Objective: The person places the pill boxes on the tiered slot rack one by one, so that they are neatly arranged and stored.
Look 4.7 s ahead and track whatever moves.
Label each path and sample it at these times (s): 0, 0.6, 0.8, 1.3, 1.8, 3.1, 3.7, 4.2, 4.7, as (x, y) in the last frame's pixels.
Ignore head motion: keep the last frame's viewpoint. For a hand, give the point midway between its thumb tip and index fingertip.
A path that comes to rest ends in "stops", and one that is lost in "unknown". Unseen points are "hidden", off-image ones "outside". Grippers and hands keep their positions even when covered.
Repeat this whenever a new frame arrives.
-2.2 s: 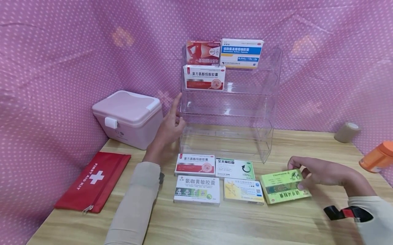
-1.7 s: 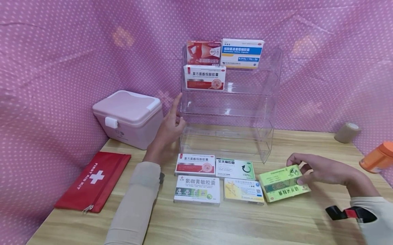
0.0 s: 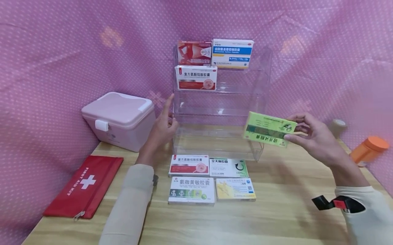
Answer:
lime green pill box: (270, 130) (257, 75) (252, 61) (242, 63) (239, 77) (236, 78) stops
right hand: (281, 130) (271, 77) (265, 61) (255, 62) (252, 69) (251, 74) (252, 120) (244, 161) (244, 181)

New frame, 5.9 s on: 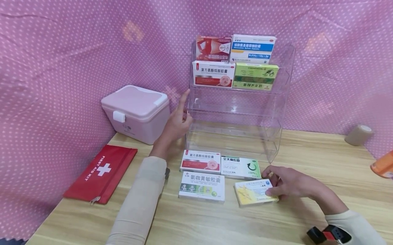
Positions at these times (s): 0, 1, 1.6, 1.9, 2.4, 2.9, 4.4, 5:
small yellow and white pill box: (256, 193) (257, 192) (257, 193) (256, 193) (255, 195) (253, 190) (237, 97) (222, 100)
right hand: (262, 186) (263, 188) (263, 187) (262, 188) (260, 186) (259, 179) (248, 94) (233, 96)

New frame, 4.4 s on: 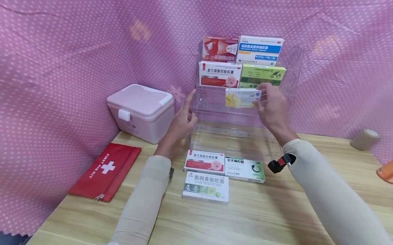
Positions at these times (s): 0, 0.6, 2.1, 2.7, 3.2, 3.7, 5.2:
small yellow and white pill box: (243, 98) (228, 101) (214, 100) stops
white pill box with green ring: (244, 169) (244, 169) (244, 169) (244, 169) (245, 170) (254, 175) (249, 178)
right hand: (254, 95) (239, 97) (248, 120) (254, 164) (258, 174) (264, 173) (256, 172)

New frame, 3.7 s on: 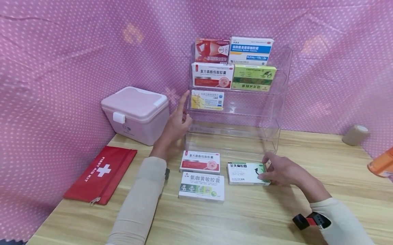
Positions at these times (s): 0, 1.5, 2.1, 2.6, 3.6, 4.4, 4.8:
white pill box with green ring: (249, 173) (244, 177) (244, 161) (243, 163) (243, 159) (253, 105) (257, 94)
right hand: (258, 171) (251, 170) (254, 154) (253, 155) (253, 153) (267, 106) (271, 94)

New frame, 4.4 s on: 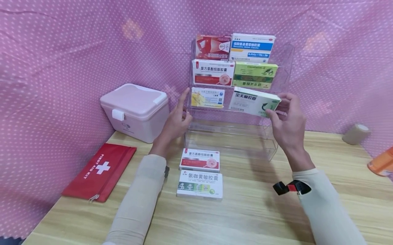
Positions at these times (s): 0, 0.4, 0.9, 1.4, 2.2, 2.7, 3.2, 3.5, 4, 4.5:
white pill box with green ring: (254, 103) (258, 91) (248, 97) (245, 99) stops
right hand: (268, 104) (272, 91) (263, 93) (258, 99) (259, 101) (261, 100) (248, 109) (238, 123) (221, 143) (212, 155)

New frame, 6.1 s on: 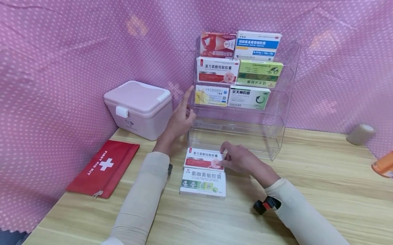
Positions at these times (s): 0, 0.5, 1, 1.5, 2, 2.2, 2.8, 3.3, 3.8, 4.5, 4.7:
red and white pill box: (204, 159) (205, 160) (204, 159) (204, 159) (204, 162) (204, 162) (204, 162) (204, 164) (204, 162) (216, 141) (226, 124)
right hand: (217, 159) (217, 160) (217, 159) (217, 161) (215, 164) (215, 164) (215, 163) (214, 159) (213, 157) (228, 134) (237, 121)

